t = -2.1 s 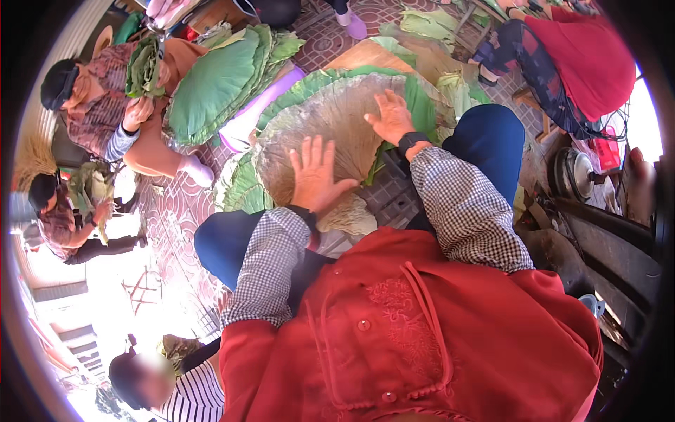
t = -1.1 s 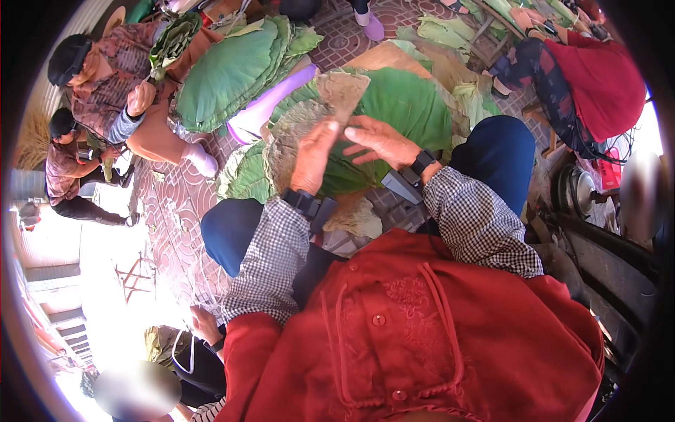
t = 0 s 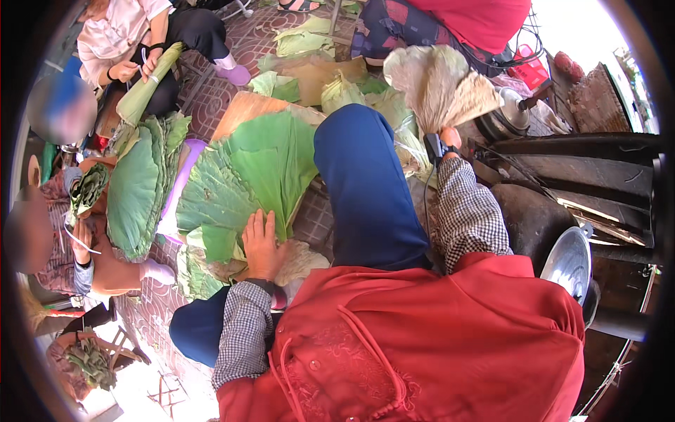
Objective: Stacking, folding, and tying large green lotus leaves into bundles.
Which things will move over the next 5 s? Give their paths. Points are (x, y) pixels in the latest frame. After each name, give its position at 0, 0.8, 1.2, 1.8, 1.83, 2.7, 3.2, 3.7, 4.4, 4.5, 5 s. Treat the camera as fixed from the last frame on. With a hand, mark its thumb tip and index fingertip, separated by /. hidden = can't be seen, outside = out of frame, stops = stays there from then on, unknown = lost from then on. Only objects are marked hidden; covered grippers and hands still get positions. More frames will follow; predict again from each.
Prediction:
fan of folded green lotus leaves: (251, 174) (215, 193) (177, 215) (151, 244) (153, 242) (147, 217) (145, 200) (234, 183) (229, 188) (230, 187) (234, 185)
withered grey-brown and green lotus leaf: hidden (275, 175) (250, 185) (240, 195) (241, 194) (235, 168) (424, 72) hidden hidden hidden hidden
left hand: (286, 241)/(271, 212) (218, 213)/(223, 205) (153, 233)/(158, 218) (123, 267)/(126, 248) (124, 267)/(127, 247) unknown
right hand: (438, 127)/(439, 128) (298, 65)/(290, 65) (283, 220)/(272, 211) (279, 223)/(269, 212) (282, 226)/(269, 214) (275, 111)/(271, 108) (443, 103)/(449, 95) (436, 145)/(437, 142) (244, 207)/(232, 191) (258, 213)/(242, 199) (263, 214)/(247, 199)

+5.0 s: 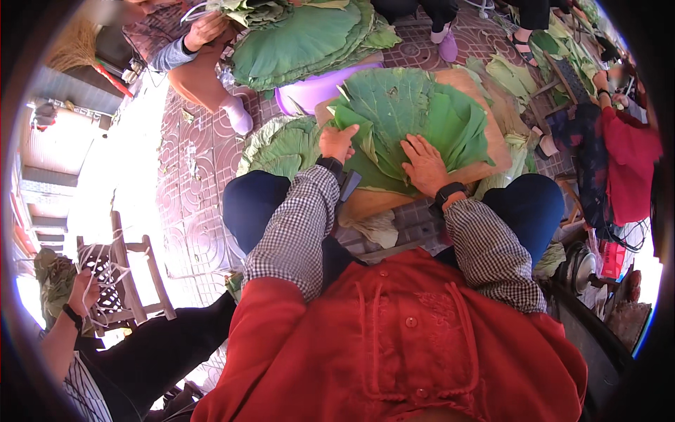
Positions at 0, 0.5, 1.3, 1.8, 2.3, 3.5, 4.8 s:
fan of folded green lotus leaves: (403, 121) (398, 124) (395, 126) (399, 127) (403, 131) (383, 129) (383, 129)
left hand: (349, 127)/(346, 133) (317, 128)/(317, 128) (365, 137)/(350, 115) (400, 165)/(392, 135) (411, 171)/(405, 140) (415, 169)/(406, 138) (401, 156)/(385, 125)
right hand: (407, 165)/(405, 142) (410, 163)/(406, 141) (409, 163)/(407, 140) (474, 145)/(491, 137) (480, 150)/(482, 155) (468, 124)/(481, 107) (411, 156)/(415, 130)

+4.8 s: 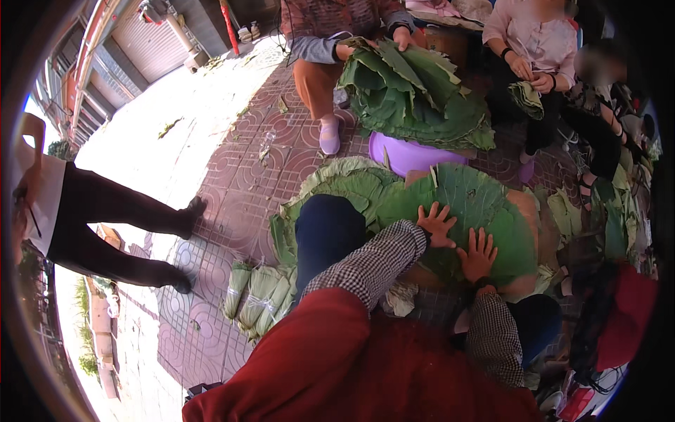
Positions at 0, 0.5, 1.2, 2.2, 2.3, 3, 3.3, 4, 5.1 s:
rolled pale green lotus leaf bundle: (236, 290) (236, 289) (236, 287) (243, 277) (240, 275) (439, 150) (488, 205) (438, 204) (440, 201)
white plastic tie string: (234, 292) (235, 291) (235, 290) (242, 286) (240, 283) (427, 164) (484, 217) (451, 216) (477, 232)
left hand: (454, 246)/(454, 215) (254, 216)/(258, 198) (256, 305)/(242, 303) (248, 295)/(240, 294) (247, 292)/(238, 292) (416, 192)/(405, 167) (462, 248)/(466, 214) (441, 207)/(443, 203) (438, 218)/(439, 204)
right hand: (459, 250)/(473, 230) (470, 245)/(480, 226) (484, 242)/(493, 224) (485, 241)/(495, 224) (484, 241)/(495, 223) (453, 233)/(458, 211) (473, 227)/(471, 211) (471, 228)/(467, 230) (499, 248)/(497, 261)

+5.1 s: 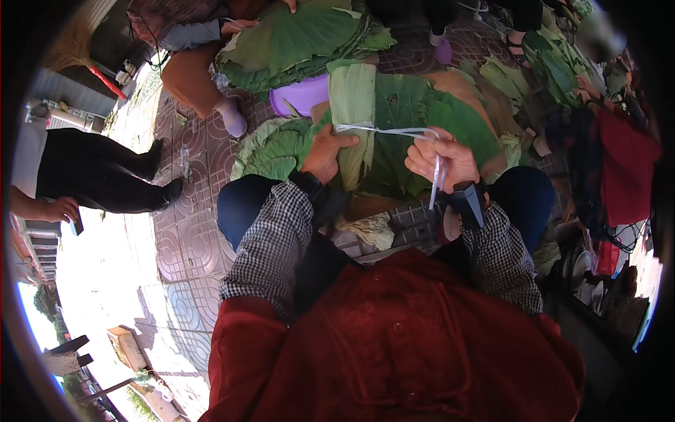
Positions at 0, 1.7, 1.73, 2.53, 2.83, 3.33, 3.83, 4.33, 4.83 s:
rolled pale green lotus leaf bundle: (352, 121) (349, 112) (348, 117) (374, 125) (383, 121) (417, 119) (425, 127) (430, 122) (412, 123)
white plastic tie string: (406, 133) (408, 112) (411, 113) (449, 130) (320, 170) (282, 189) (230, 284) hidden hidden
left hand: (359, 139)/(355, 124) (338, 133)/(336, 120) (338, 136)/(335, 120) (359, 138)/(364, 134) (379, 135)/(385, 131) (253, 101)/(289, 98) (163, 354)/(167, 342) (228, 334)/(220, 335) (258, 141)/(263, 133)
right hand: (436, 139)/(442, 154) (496, 106)/(491, 108) (503, 105)/(497, 106) (499, 116)/(490, 109) (431, 126)/(436, 123) (428, 128)/(424, 127) (435, 130)/(428, 134) (439, 127)/(437, 131) (414, 138)/(431, 129)

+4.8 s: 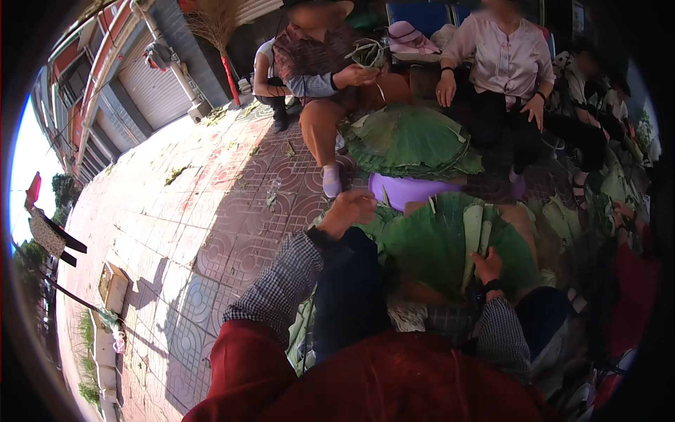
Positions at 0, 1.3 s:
left hand: (369, 207)/(372, 203) (451, 248)/(451, 243)

